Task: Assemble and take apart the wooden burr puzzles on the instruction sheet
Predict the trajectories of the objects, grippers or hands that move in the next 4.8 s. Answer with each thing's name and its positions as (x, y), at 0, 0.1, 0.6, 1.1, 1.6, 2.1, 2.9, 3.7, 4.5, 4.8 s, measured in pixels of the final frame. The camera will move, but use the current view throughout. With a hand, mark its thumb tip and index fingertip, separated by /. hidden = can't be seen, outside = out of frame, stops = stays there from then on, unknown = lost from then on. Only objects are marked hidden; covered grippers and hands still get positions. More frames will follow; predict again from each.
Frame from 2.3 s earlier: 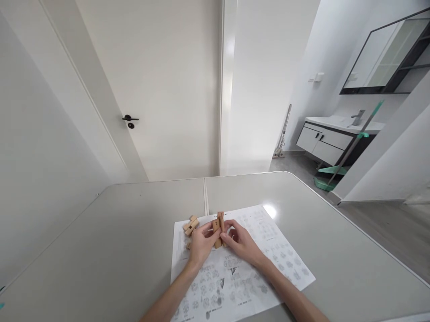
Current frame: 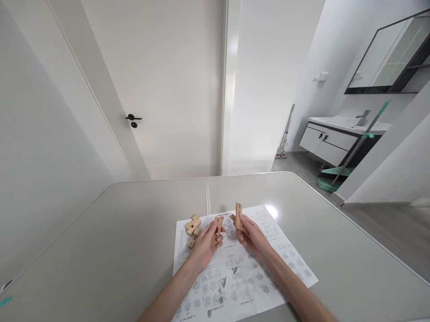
brown slotted wooden puzzle slat: (218, 230) (216, 230) (214, 225) (216, 221) (220, 224) (222, 221) (216, 217) stops
brown notched wooden puzzle slat: (239, 217) (236, 219) (234, 221) (226, 229) stops
brown notched wooden puzzle slat: (233, 218) (230, 219) (229, 218) (236, 235) hidden hidden hidden hidden hidden hidden
left hand: (217, 221)/(223, 221) (217, 221)/(222, 221) (213, 218)/(221, 218) (218, 228)/(222, 217) (218, 233)/(228, 217) (221, 225)/(227, 215) (213, 218)/(218, 213) (212, 220)/(219, 214) (216, 221)/(224, 217) (215, 221)/(223, 217)
right hand: (241, 214)/(233, 221) (238, 216)/(230, 221) (232, 225)/(230, 225) (225, 234)/(227, 237) (224, 239)/(228, 240) (224, 236)/(229, 238) (226, 232)/(228, 245) stops

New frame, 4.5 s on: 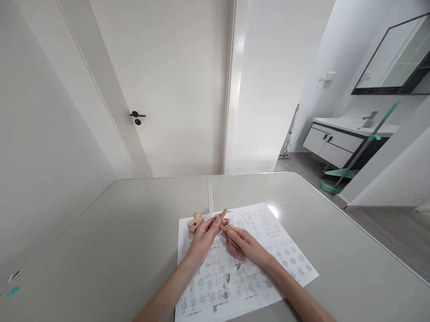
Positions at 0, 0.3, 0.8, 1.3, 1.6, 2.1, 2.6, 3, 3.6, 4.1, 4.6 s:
brown slotted wooden puzzle slat: (222, 216) (220, 216) (227, 220) (230, 223) (231, 222) (230, 223) (221, 218) (227, 222) (227, 227) (227, 233) (227, 235)
brown notched wooden puzzle slat: (228, 227) (227, 227) (224, 223) (223, 224) (223, 223) (223, 223) (217, 220) (222, 223) (223, 225) (226, 228) (226, 228)
brown notched wooden puzzle slat: hidden hidden hidden hidden hidden hidden (241, 230) (243, 219) (239, 225) (235, 224) (233, 228)
left hand: (220, 219)/(227, 215) (218, 219)/(226, 215) (225, 223)/(232, 217) (227, 224)/(233, 218) (226, 223)/(231, 218) (225, 222)/(232, 218) (216, 216)/(226, 215) (221, 220)/(229, 218) (225, 222)/(233, 223) (225, 223)/(237, 228) (222, 223)/(229, 217)
right hand: (230, 230)/(232, 243) (229, 229)/(230, 243) (229, 230)/(232, 243) (229, 231)/(232, 244) (229, 231)/(232, 244) (229, 231)/(231, 243) (242, 217)/(233, 222) (245, 214)/(238, 216) (243, 218)/(242, 220) (242, 219)/(236, 218) (238, 219)/(235, 225)

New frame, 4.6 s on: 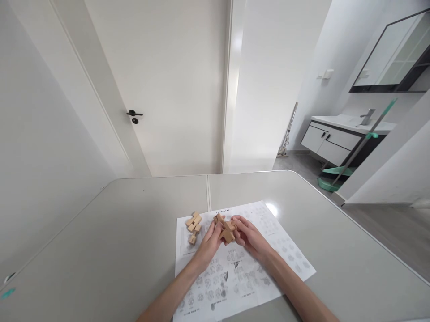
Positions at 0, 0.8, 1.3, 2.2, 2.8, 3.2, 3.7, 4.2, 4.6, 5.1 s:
brown notched wooden puzzle slat: (224, 227) (226, 229) (229, 232) stops
brown notched wooden puzzle slat: (230, 226) (232, 230) stops
left hand: (220, 222)/(227, 216) (231, 234)/(220, 210) (231, 235)/(227, 214) (241, 250)/(226, 213) (239, 248)/(225, 212) (238, 243)/(225, 213) (234, 239)/(230, 217) (243, 253)/(228, 215) stops

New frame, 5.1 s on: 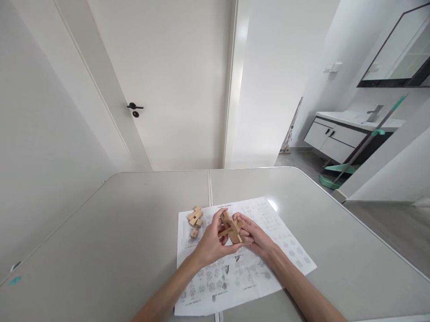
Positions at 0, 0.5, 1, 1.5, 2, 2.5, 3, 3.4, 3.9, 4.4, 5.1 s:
brown slotted wooden puzzle slat: (228, 231) (229, 233) (230, 233) (231, 224) (252, 201) (260, 203) stops
brown notched wooden puzzle slat: (232, 227) (230, 227) (231, 227) (232, 228) (252, 203) (260, 203) stops
brown notched wooden puzzle slat: (235, 226) (233, 230) (230, 233) (228, 226) (252, 201) (260, 203) stops
pale notched wooden puzzle bar: (196, 231) (196, 231) (196, 231) (196, 231) (196, 231) (196, 231) (196, 231) (201, 230) (208, 229) (214, 228) (213, 237)
pale notched wooden puzzle bar: (194, 214) (194, 214) (194, 214) (194, 214) (194, 214) (194, 214) (194, 214) (201, 215) (208, 216) (215, 217) (219, 224)
pale notched wooden puzzle bar: (196, 218) (196, 218) (196, 218) (196, 218) (196, 218) (196, 218) (196, 218) (202, 220) (209, 221) (216, 222) (219, 229)
left hand: (242, 245)/(230, 210) (240, 245)/(228, 210) (239, 240)/(231, 211) (234, 228)/(230, 213) (230, 224)/(227, 211) (234, 229)/(235, 222) (229, 227)/(232, 221) (210, 214)/(208, 205) (208, 218)/(205, 205) (223, 228)/(220, 209) (218, 249)/(215, 212)
right hand: (240, 219)/(237, 222) (236, 222)/(233, 223) (233, 225)/(233, 228) (237, 221)/(232, 226) (253, 204)/(254, 204) (258, 205)/(260, 201) (257, 205)/(261, 212) (235, 215)/(243, 222) (234, 217)/(242, 223) (232, 217)/(241, 223) (227, 233)/(223, 221)

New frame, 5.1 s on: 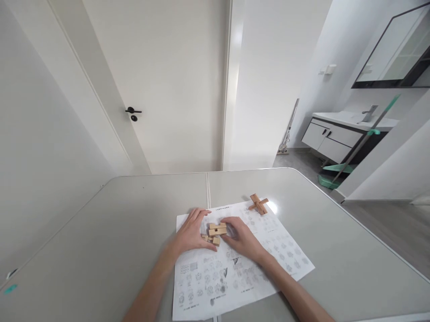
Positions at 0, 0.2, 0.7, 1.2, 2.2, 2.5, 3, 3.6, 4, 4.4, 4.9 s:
pale notched wooden puzzle bar: (212, 240) (210, 237) (213, 231) (206, 210) (208, 208) (209, 208) (209, 210) (209, 210) (210, 211) (210, 211) (217, 223)
pale notched wooden puzzle bar: (218, 226) (221, 223) (226, 222) (225, 223) (225, 223) (224, 224) (222, 228) (226, 224) (223, 227) (226, 221) (226, 220)
pale notched wooden puzzle bar: (218, 232) (220, 228) (224, 226) (223, 226) (223, 227) (221, 229) (218, 232) stops
left hand: (217, 252)/(214, 215) (214, 248)/(208, 222) (217, 236)/(210, 230) (205, 208)/(203, 220) (207, 210)/(209, 213) (207, 210)/(210, 214) (208, 211)/(210, 214) (208, 211)/(210, 214) (208, 211)/(211, 215) (209, 211)/(212, 214) (215, 217)/(221, 219)
right hand: (226, 236)/(221, 223) (228, 232)/(226, 223) (230, 231)/(229, 225) (234, 220)/(233, 221) (237, 225)/(230, 224) (230, 225)/(228, 222) (225, 231)/(227, 233) (228, 225)/(229, 226) (228, 229)/(226, 228) (231, 224)/(229, 220) (226, 230)/(224, 226)

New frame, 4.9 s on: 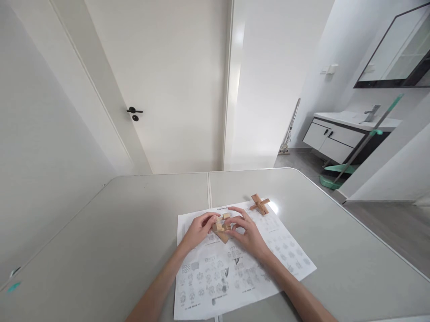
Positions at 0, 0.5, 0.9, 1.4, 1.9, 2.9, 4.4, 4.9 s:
pale notched wooden puzzle bar: (218, 223) (219, 223) (223, 216) (223, 215) (224, 216) (226, 215) (230, 218) (230, 219)
pale notched wooden puzzle bar: (227, 220) (228, 222) (234, 210) (235, 217) (227, 218) (225, 220) stops
left hand: (217, 216)/(222, 218) (219, 220)/(221, 217) (216, 216)/(221, 216) (223, 221)/(228, 216) (223, 223)/(229, 219) (225, 225)/(228, 223) (226, 224)/(226, 229) (226, 224)/(225, 228)
right hand: (227, 230)/(225, 226) (228, 228)/(226, 224) (243, 211)/(239, 211) (234, 221)/(234, 214) (233, 223)/(229, 221) (232, 223)/(234, 220) (229, 227)/(237, 228) (229, 227)/(239, 230)

